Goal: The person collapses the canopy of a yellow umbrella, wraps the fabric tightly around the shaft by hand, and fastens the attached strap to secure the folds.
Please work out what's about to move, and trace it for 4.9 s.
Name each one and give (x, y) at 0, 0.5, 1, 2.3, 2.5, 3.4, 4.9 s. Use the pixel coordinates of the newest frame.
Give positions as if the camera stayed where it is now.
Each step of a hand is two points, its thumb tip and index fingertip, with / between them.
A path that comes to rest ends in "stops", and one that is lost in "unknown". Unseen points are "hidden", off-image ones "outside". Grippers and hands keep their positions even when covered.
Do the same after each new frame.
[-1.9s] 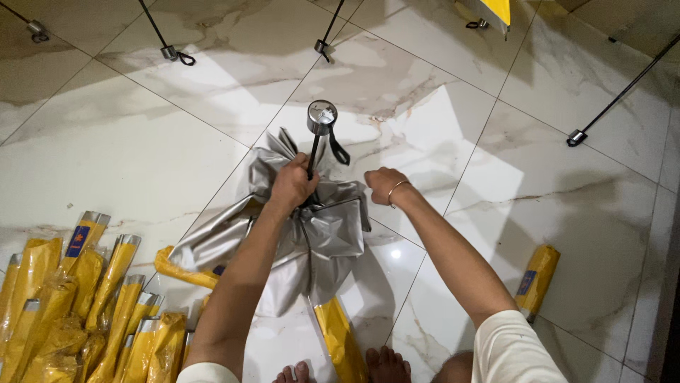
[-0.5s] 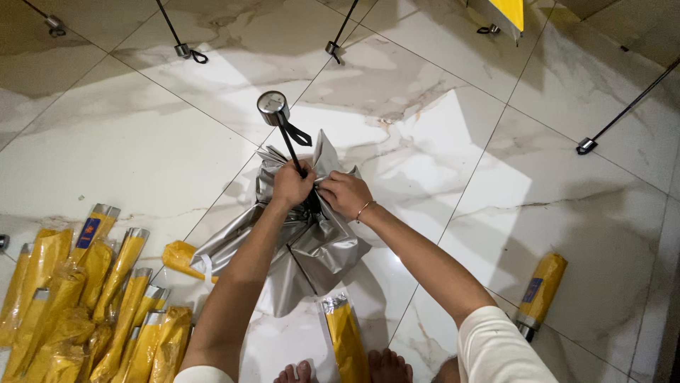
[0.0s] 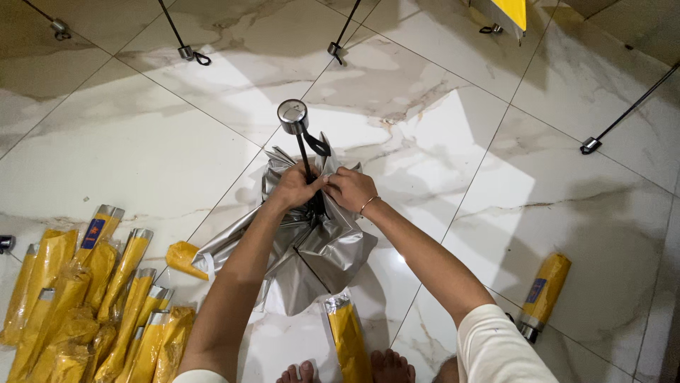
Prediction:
folding umbrella with silver canopy: (310, 216) (316, 217) (315, 215) (322, 217) (324, 217) (323, 213) (322, 207)
left hand: (324, 179)/(318, 180) (329, 183)/(323, 180) (330, 186)/(327, 183) (333, 186)/(329, 183) (338, 191)/(334, 188) (338, 179)/(336, 181) (336, 189)/(338, 184)
right hand: (327, 189)/(330, 187) (371, 179)/(371, 175) (364, 173)/(362, 170) (366, 185)/(363, 182) (371, 180)/(367, 175) (344, 208)/(348, 206) (368, 181)/(373, 170)

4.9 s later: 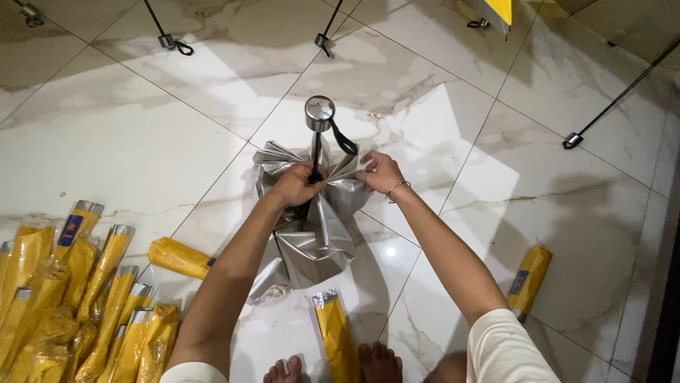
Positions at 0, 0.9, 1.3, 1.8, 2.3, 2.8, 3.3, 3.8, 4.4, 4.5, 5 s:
left hand: (323, 184)/(325, 179) (324, 180)/(325, 176) (326, 183)/(327, 179) (323, 195)/(325, 187) (316, 184)/(307, 180) (316, 187)/(313, 181) (272, 194)/(270, 179) (302, 205)/(310, 180) (249, 215)/(255, 204) (249, 221)/(265, 205) (317, 248)/(301, 234)
right hand: (355, 175)/(360, 165) (376, 179)/(376, 169) (374, 181)/(371, 174) (312, 208)/(303, 156) (310, 197)/(309, 185) (314, 188)/(322, 184) (308, 197)/(313, 189) (311, 190)/(313, 182) (315, 182)/(317, 176) (317, 180)/(319, 175) (308, 186)/(310, 180)

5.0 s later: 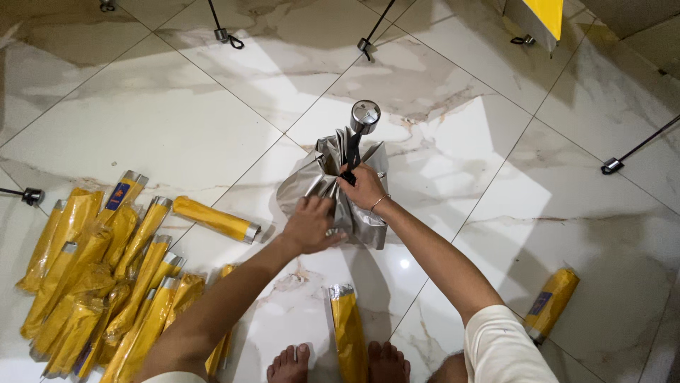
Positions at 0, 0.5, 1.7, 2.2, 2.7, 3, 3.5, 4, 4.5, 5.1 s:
folding umbrella with silver canopy: (341, 185) (338, 186) (336, 184) (343, 182) (359, 183) (358, 190) (354, 188) (350, 187) stops
left hand: (341, 239)/(327, 224) (312, 220)/(313, 211) (304, 223)/(297, 210) (322, 225)/(324, 219) (349, 223)/(349, 217) (338, 177)/(340, 170) (346, 182)/(350, 171) (287, 170)/(292, 161) (335, 198)/(337, 186) (306, 205)/(312, 202)
right hand: (340, 179)/(341, 173) (335, 180)/(337, 175) (333, 176)/(338, 170) (342, 175)/(344, 170) (360, 179)/(362, 173) (354, 183)/(354, 181) (352, 183)/(351, 170) (350, 183)/(352, 174) (349, 182)/(350, 175) (344, 184)/(344, 176)

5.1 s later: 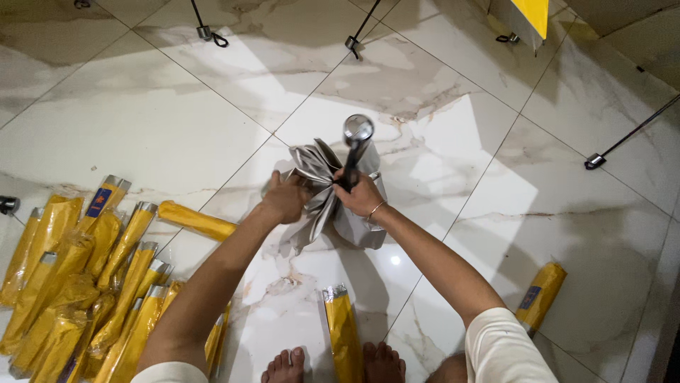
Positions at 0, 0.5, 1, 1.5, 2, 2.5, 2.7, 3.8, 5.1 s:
left hand: (297, 207)/(303, 203) (284, 186)/(279, 176) (295, 187)/(285, 176) (285, 189)/(296, 183) (298, 196)/(301, 187) (281, 197)/(290, 178) (285, 196)/(292, 175) (289, 190)/(303, 181) (309, 225)/(313, 209)

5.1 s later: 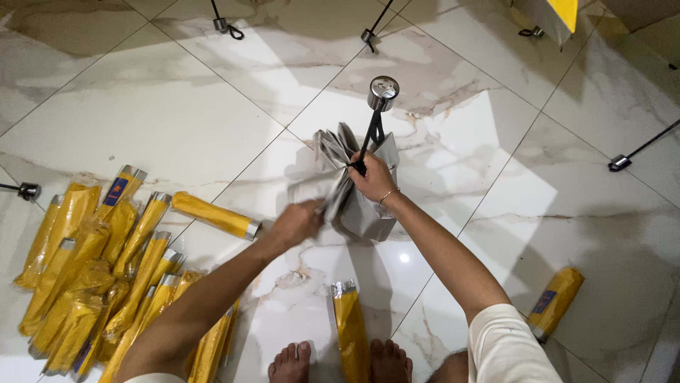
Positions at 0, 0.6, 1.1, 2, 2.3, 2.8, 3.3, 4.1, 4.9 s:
folding umbrella with silver canopy: (352, 177) (354, 189) (355, 186) (351, 192) (351, 190) (353, 187) (352, 187) (349, 188) (342, 188)
left hand: (321, 220)/(326, 204) (346, 200)/(344, 183) (351, 190)/(352, 179) (344, 193)/(348, 187) (343, 192)/(342, 180) (318, 196)/(320, 191) (310, 205)/(310, 204) (307, 193)/(304, 190) (306, 196)/(302, 195)
right hand: (351, 169)/(353, 162) (351, 181)/(350, 172) (352, 183)/(353, 172) (351, 188)/(349, 178) (348, 185)/(349, 177) (350, 180)/(348, 175) (352, 180)/(350, 176) (348, 181)/(345, 176) (342, 184)/(340, 179)

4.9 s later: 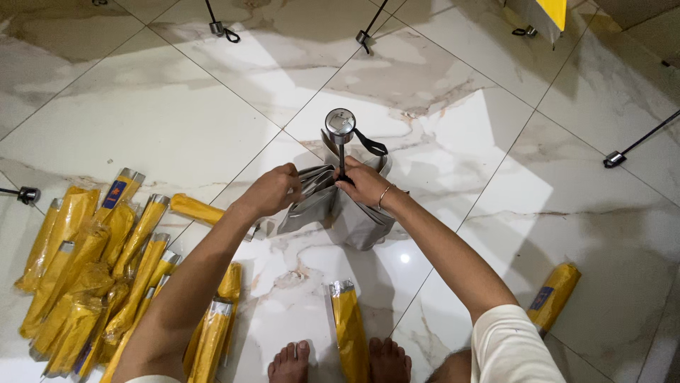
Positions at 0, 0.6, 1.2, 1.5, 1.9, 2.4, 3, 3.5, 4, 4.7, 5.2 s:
folding umbrella with silver canopy: (338, 188) (340, 187) (338, 188) (344, 186) (343, 182) (346, 182) (345, 181) (344, 184) (342, 185) (348, 186) (351, 183)
left hand: (302, 197)/(298, 195) (290, 210)/(307, 190) (308, 191)/(312, 189) (313, 225)/(299, 200) (294, 219)/(294, 201) (298, 200)/(312, 192) (318, 184)/(308, 181) (305, 195)/(305, 189) (314, 200)/(302, 196) (308, 198)/(304, 194) (301, 199)/(306, 195)
right hand: (337, 184)/(335, 179) (336, 181)/(335, 177) (335, 183)/(336, 180) (342, 178)/(340, 172) (341, 176)/(340, 172) (343, 178)/(341, 174) (341, 179)/(340, 176) (341, 179)/(339, 175) (339, 181)/(337, 177) (345, 181)/(342, 176) (351, 178)/(348, 176)

